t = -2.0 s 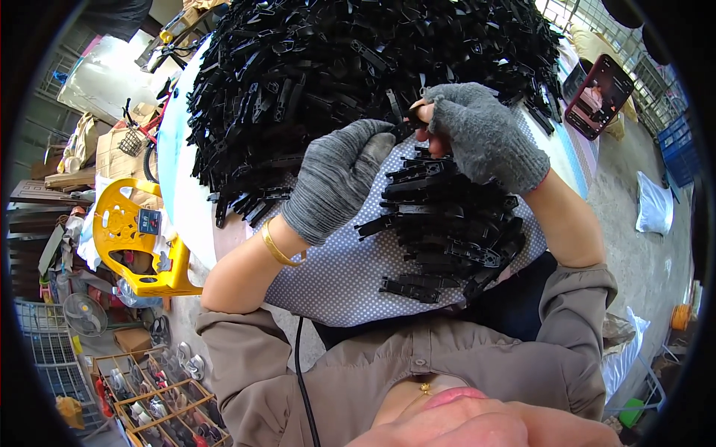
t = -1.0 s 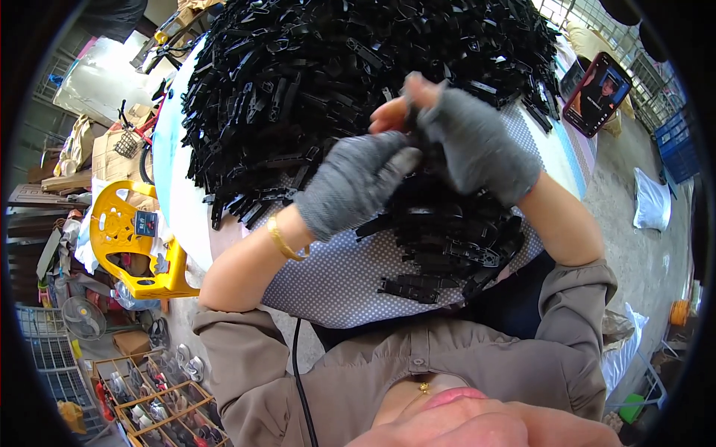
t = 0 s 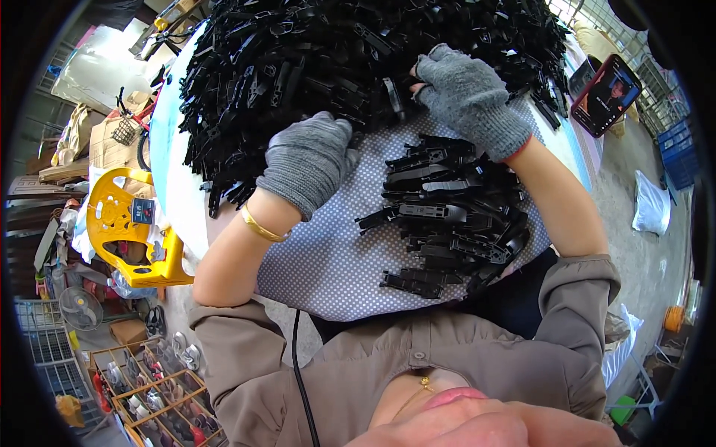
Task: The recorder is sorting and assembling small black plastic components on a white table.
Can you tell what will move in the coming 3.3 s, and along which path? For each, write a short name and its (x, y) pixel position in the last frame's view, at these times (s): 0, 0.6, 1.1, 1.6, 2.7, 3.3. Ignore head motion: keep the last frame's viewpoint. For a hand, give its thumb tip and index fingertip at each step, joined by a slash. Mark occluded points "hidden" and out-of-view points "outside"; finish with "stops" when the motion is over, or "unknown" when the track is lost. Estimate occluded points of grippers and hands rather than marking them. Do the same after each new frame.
black plastic clip: hidden (376, 144) (387, 117) (399, 125) (404, 122) (452, 181)
left hand: (352, 152)/(332, 139) (370, 158)/(377, 141) (383, 131)/(383, 124) (393, 142)/(387, 116) (390, 131)/(391, 127) (444, 194)/(442, 166)
right hand: (415, 86)/(422, 68) (419, 86)/(413, 69) (425, 86)/(417, 74) (414, 117)/(405, 113) (418, 106)/(418, 113) (465, 34)/(430, 65)

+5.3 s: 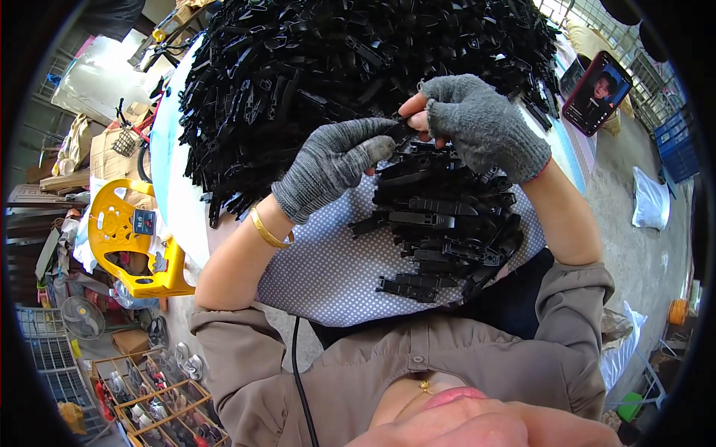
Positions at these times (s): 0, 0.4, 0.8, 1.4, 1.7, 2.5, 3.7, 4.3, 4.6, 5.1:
black plastic clip: (397, 129) (391, 129) (415, 144) (437, 241) stops
black plastic clip: hidden hidden hidden hidden (370, 94) (376, 109) (389, 126) (393, 124) (390, 127) (422, 154)
left hand: (389, 145)/(394, 127) (387, 140)/(386, 137) (420, 161)/(421, 148) (420, 180)/(420, 156) (381, 140)/(368, 122) (364, 123)/(375, 112) (380, 143)/(390, 125) (375, 134)/(385, 124) (380, 132)/(385, 123) (422, 167)/(428, 144)
right hand: (412, 117)/(402, 112) (406, 121)/(401, 120) (385, 99)/(376, 132) (433, 101)/(434, 98) (432, 105)/(435, 96) (423, 99)/(413, 78) (405, 122)/(395, 113) (410, 103)/(400, 104) (405, 109)/(398, 111) (402, 80)/(372, 133)

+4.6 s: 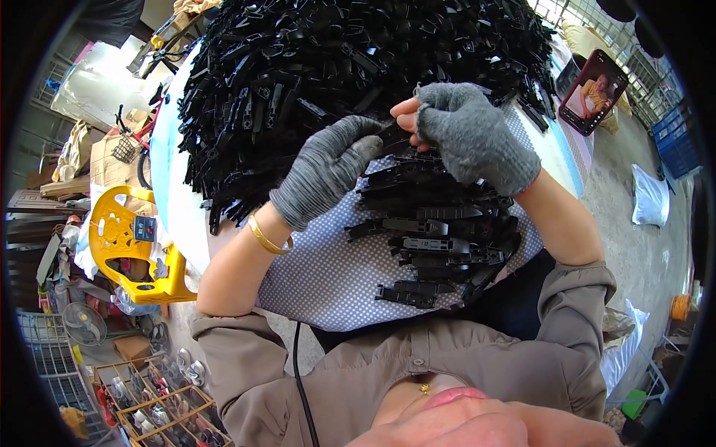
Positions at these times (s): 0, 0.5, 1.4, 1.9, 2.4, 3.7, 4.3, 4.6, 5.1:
black plastic clip: (387, 132) (420, 159) (458, 232) stops
black plastic clip: hidden hidden hidden hidden (356, 111) (394, 136) (392, 130) stops
left hand: (377, 138)/(382, 129) (420, 172)/(425, 148) (382, 155)/(379, 141) (380, 164)/(377, 152) (369, 135)/(355, 99) (386, 156)/(389, 146) (375, 138)/(380, 132) stops
right hand: (401, 114)/(395, 116) (397, 86)/(369, 139) (434, 123)/(433, 110) (419, 118)/(414, 100) (416, 116)/(410, 111) (400, 109)/(390, 107) (403, 104)/(398, 103) stops

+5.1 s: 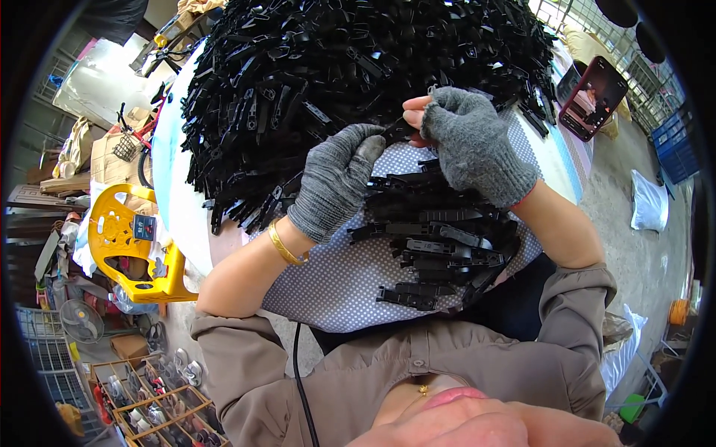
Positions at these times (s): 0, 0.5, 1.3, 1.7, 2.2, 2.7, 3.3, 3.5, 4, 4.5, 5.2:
black plastic clip: (396, 131) (413, 150) (460, 227) (460, 227) (460, 227) (460, 227) (460, 227) hidden hidden hidden hidden
black plastic clip: hidden hidden hidden hidden (395, 152) (395, 122) (417, 140) (420, 158) (433, 186) (443, 209) (443, 209)
left hand: (375, 144)/(379, 138) (399, 159)/(405, 151) (389, 150)/(392, 128) (379, 163)/(387, 128) (378, 167)/(381, 144) (382, 134)/(387, 126) (397, 153)/(403, 145) (421, 176)/(423, 161) (436, 240)/(436, 199) (388, 167)/(380, 146) (372, 179)/(369, 160)
right hand: (408, 111)/(403, 112) (406, 89)/(393, 123) (397, 115)/(400, 100) (404, 119)/(404, 103) (414, 108)/(414, 96) (414, 101)/(406, 105) (407, 110)/(389, 124) (404, 95)/(371, 136) (422, 146)/(441, 130) (420, 106)/(419, 102) (403, 121)/(408, 107)

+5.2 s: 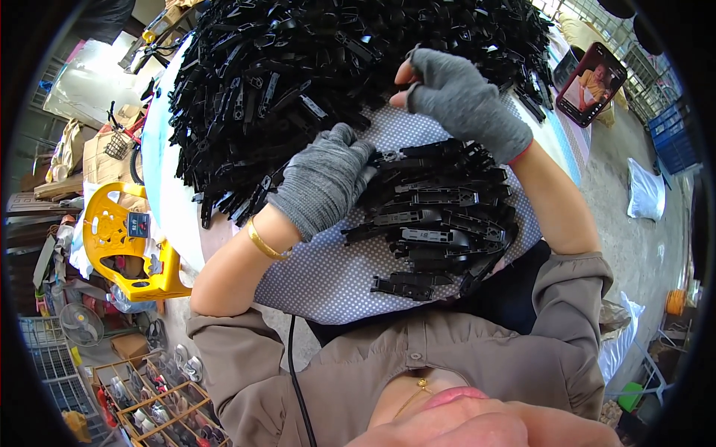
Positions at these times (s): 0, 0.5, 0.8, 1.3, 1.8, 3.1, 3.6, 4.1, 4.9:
black plastic clip: (378, 158) (381, 118) (389, 121) (407, 130) (435, 168) (436, 195) (436, 195) (436, 195) hidden
black plastic clip: hidden hidden hidden hidden hidden (394, 117) (381, 115) (395, 114) (414, 156)
left hand: (364, 165)/(361, 146) (381, 141)/(383, 121) (372, 133)/(383, 122) (386, 140)/(391, 132) (427, 193)/(429, 166) (383, 120)/(389, 112) (373, 122)/(383, 115) (383, 124)/(388, 121) (423, 170)/(432, 144)
right hand: (395, 105)/(401, 91) (402, 99)/(389, 97) (401, 103)/(392, 104) (397, 89)/(391, 113) (439, 49)/(400, 87) (466, 80)/(462, 73) (457, 84)/(461, 76) (409, 96)/(410, 105) (406, 85)/(354, 133)

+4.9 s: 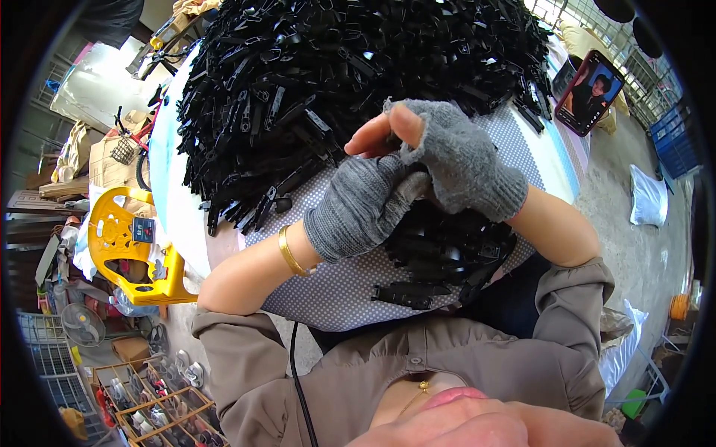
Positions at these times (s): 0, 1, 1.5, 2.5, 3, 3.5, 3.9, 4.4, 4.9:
black plastic clip: (414, 168) (439, 220) (439, 220) (439, 220) (439, 220) (439, 220) (439, 220) (439, 220) hidden
black plastic clip: hidden hidden (362, 117) (389, 129) (384, 127) (385, 116) (389, 120) (389, 130) (414, 159)
left hand: (421, 182)/(430, 156) (384, 144)/(391, 122) (378, 131)/(373, 106) (376, 145)/(385, 132) (377, 141)/(379, 134) (376, 136)/(375, 111) (375, 137)/(382, 122) (378, 141)/(385, 132) (416, 174)/(422, 157)
right hand: (402, 101)/(356, 146) (420, 82)/(425, 63) (412, 115)/(416, 107) (397, 119)/(395, 121) (398, 122)/(394, 121) (397, 98)/(391, 110) (400, 102)/(396, 106) (397, 115)/(395, 116) (398, 92)/(366, 124)

